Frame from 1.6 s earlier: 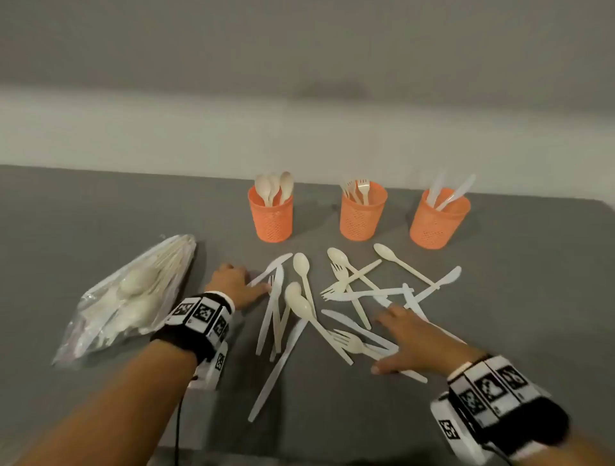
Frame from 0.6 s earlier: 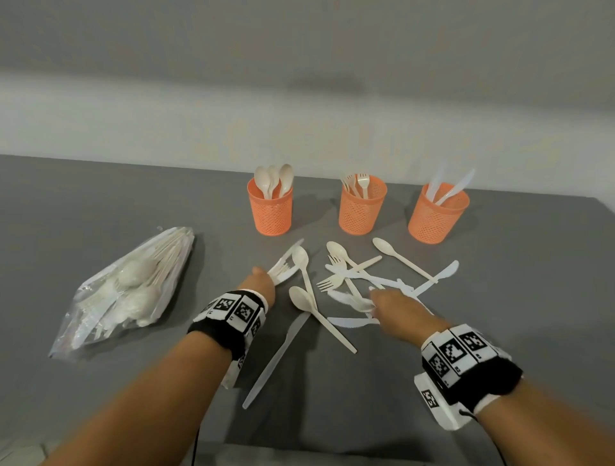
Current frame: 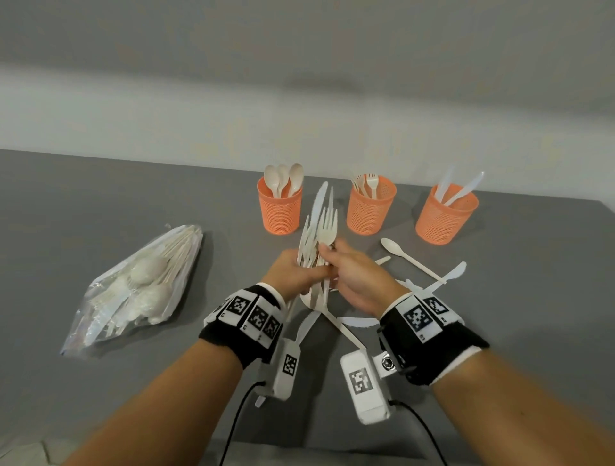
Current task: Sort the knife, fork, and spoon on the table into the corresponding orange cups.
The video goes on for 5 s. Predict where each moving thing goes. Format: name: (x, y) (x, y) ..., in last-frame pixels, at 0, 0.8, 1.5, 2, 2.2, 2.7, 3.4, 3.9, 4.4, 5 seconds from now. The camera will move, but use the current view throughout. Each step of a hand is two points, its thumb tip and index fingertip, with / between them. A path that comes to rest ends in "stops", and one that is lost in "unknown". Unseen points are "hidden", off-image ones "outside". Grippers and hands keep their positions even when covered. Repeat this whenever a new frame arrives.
bunch of mixed white cutlery: (313, 245) (259, 242) (240, 243) (236, 244) (240, 245) (274, 253) (265, 248) (306, 244) (366, 231) (365, 213)
white plastic knife: (304, 331) (304, 331) (304, 331) (304, 331) (304, 331) (317, 359) (311, 299) (348, 290) (392, 267) (423, 228)
cream plastic spoon: (314, 270) (314, 270) (314, 270) (313, 256) (297, 259) (303, 308) (297, 301) (340, 231) hidden hidden
cream plastic spoon: (329, 315) (329, 315) (322, 296) (316, 262) (303, 266) (305, 313) (305, 303) (357, 239) hidden hidden
white plastic knife: (359, 322) (356, 310) (416, 305) stops
left hand: (335, 272)/(328, 270) (278, 242)/(269, 264) (257, 246)/(252, 262) (255, 251)/(244, 275) (256, 253)/(251, 267) (292, 259)/(294, 263) (285, 247)/(285, 258) (334, 244)/(328, 252) (384, 229)/(384, 228) (387, 208)/(391, 208)
right hand: (319, 243)/(307, 233) (376, 312)/(378, 304) (325, 303)/(337, 300) (329, 276)/(331, 276) (322, 276)/(321, 276) (303, 328)/(313, 332) (322, 312)/(327, 301) (342, 248)/(330, 250) (389, 235)/(374, 232) (389, 253)/(406, 240)

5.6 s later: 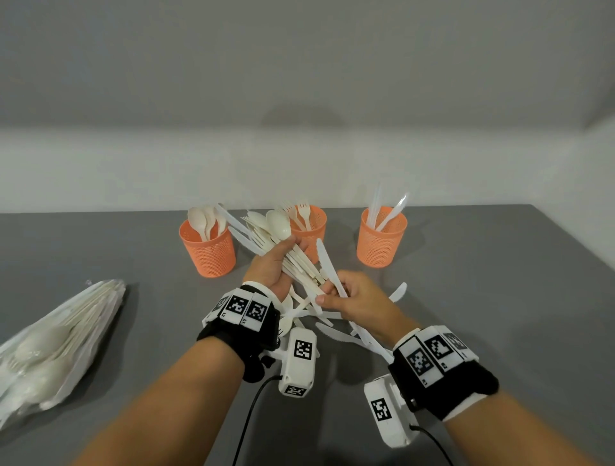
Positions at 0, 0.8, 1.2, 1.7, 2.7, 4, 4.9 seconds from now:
bunch of mixed white cutlery: (279, 248) (277, 246) (282, 252) (303, 274) (302, 285) (297, 247) (285, 226)
white plastic knife: (333, 277) (350, 296) (382, 250) (351, 209) (363, 195) hidden hidden
left hand: (296, 237)/(299, 238) (293, 235)/(293, 234) (306, 252)/(304, 259) (324, 289)/(325, 297) (317, 289)/(317, 298) (310, 247)/(313, 247) (305, 237)/(311, 238)
right hand: (313, 299)/(320, 297) (331, 299)/(325, 309) (357, 263)/(352, 265) (325, 211)/(323, 224) (351, 167)/(343, 173) (393, 168)/(393, 176) (276, 239)/(287, 240)

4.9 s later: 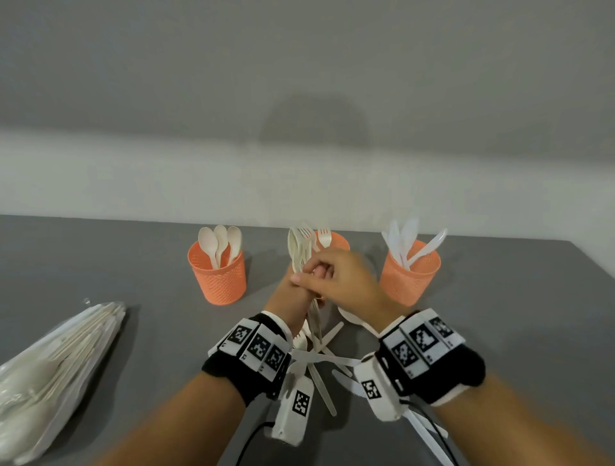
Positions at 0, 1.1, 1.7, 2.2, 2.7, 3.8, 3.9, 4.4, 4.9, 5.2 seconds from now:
bunch of mixed white cutlery: (302, 258) (272, 264) (214, 234) (221, 245) (221, 245) hidden hidden hidden hidden hidden
cream plastic spoon: (356, 319) (356, 319) (356, 319) (356, 319) (356, 319) (356, 319) (356, 319) (356, 319) (371, 329) (364, 343)
white plastic knife: (404, 367) (404, 367) (404, 367) (404, 367) (404, 367) (404, 367) (404, 367) (403, 361) (403, 362) (386, 374)
white plastic knife: (428, 437) (428, 437) (428, 437) (428, 437) (428, 437) (375, 404) (381, 396) (389, 316) (399, 353) (384, 369)
white plastic knife: (381, 403) (381, 403) (381, 403) (381, 403) (381, 403) (353, 395) (366, 399) (386, 313) (395, 347) (375, 366)
small bunch of forks, spoon and knife: (319, 357) (319, 357) (319, 357) (319, 357) (324, 349) (288, 336) (289, 336) (303, 330) (306, 336) (301, 323)
left hand: (324, 273)/(331, 276) (282, 269)/(288, 261) (224, 242)/(228, 218) (219, 236)/(195, 203) (324, 355)/(329, 336) (310, 348)/(285, 339) (305, 356)/(289, 353) (291, 366)/(282, 357) (279, 357)/(279, 347) (290, 345)/(284, 351)
right hand: (293, 276)/(305, 277) (339, 204)/(333, 206) (331, 222)/(339, 204) unknown

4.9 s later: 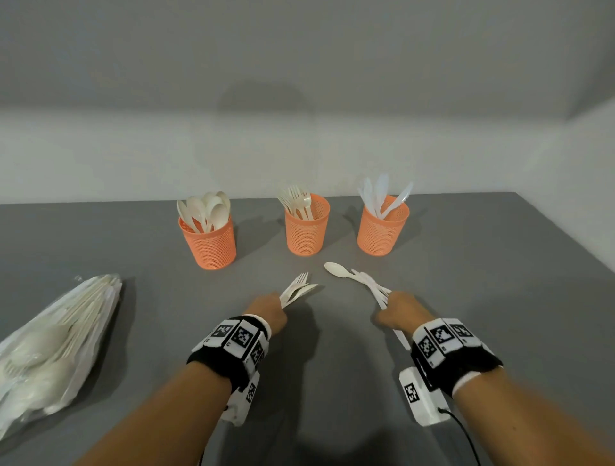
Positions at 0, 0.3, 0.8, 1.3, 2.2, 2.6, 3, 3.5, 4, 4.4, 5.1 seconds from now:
cream plastic spoon: (354, 277) (348, 286) (333, 288) (304, 257) hidden hidden hidden hidden hidden hidden hidden
white plastic knife: (382, 298) (369, 307) (331, 283) (319, 251) (379, 202) hidden hidden hidden hidden hidden hidden
white plastic knife: (379, 293) (367, 306) (329, 282) (323, 274) (376, 200) hidden hidden hidden hidden hidden hidden
white plastic knife: (375, 288) (360, 303) (324, 280) (316, 255) (372, 200) hidden hidden hidden hidden hidden hidden
small bunch of forks, spoon and knife: (296, 290) (291, 278) (285, 267) (290, 258) (283, 232) (279, 222) (250, 222) (259, 218) (289, 222) (280, 203) (233, 216)
left hand: (275, 306)/(274, 300) (284, 293)/(279, 301) (296, 279)/(284, 300) (310, 253)/(308, 268) (289, 211)/(300, 221) (290, 207)/(308, 214) (262, 208)/(267, 209) (266, 205)/(278, 206) (298, 226)/(298, 218) (292, 213)/(277, 197) (241, 211)/(249, 215)
right hand: (381, 318)/(384, 315) (393, 323)/(391, 330) (350, 301)/(354, 300) (301, 265)/(293, 280) (379, 175)/(380, 167) (294, 257)/(294, 238) (321, 248)/(315, 245) (379, 186)/(372, 184) (336, 182)/(333, 174) (273, 205)/(284, 191) (305, 175)/(310, 172)

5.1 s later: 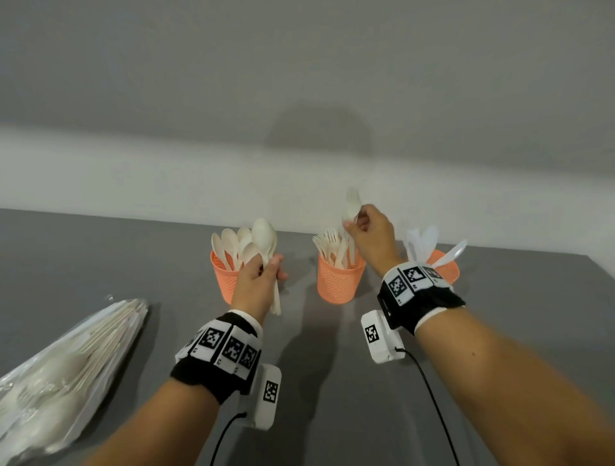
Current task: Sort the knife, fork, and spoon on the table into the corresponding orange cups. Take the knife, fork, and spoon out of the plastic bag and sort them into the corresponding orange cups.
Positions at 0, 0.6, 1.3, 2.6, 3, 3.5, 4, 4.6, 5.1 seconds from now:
clear plastic zip bag: (69, 379) (69, 379) hidden hidden (282, 418) (294, 380) (301, 382) (297, 379) (288, 366)
small bunch of forks, spoon and knife: (266, 250) (236, 243) hidden hidden hidden hidden hidden hidden hidden

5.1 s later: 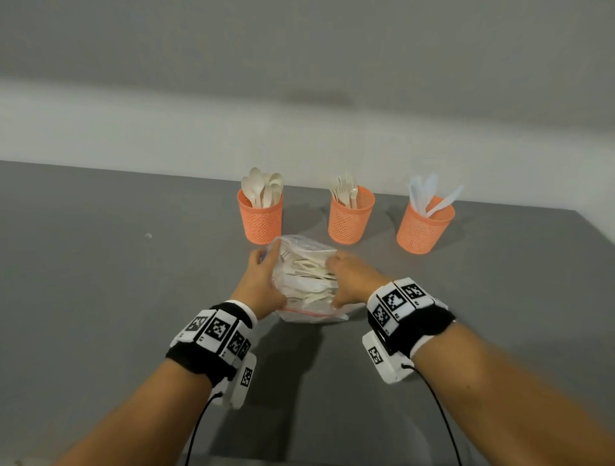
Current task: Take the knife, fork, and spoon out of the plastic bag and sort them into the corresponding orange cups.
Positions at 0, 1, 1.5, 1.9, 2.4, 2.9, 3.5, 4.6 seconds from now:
clear plastic zip bag: (307, 281) (300, 290) (300, 297) (299, 298) (295, 297) (294, 282) (268, 258) (268, 258)
large bundle of white cutlery: (307, 274) (298, 280) (297, 284) (300, 281) (303, 264) (338, 213) (292, 213) (333, 202)
left hand: (284, 298)/(278, 239) (284, 309)/(267, 253) (274, 306)/(272, 249) (259, 279)/(271, 272) (270, 264)/(264, 262) (244, 253)/(249, 249) (322, 221)/(331, 213) (353, 205)/(356, 200)
right hand: (330, 304)/(325, 265) (317, 306)/(317, 276) (318, 305)/(320, 289) (324, 304)/(320, 287) (323, 294)/(316, 260) (329, 236)/(335, 215) (294, 236)/(286, 214) (353, 223)/(355, 219)

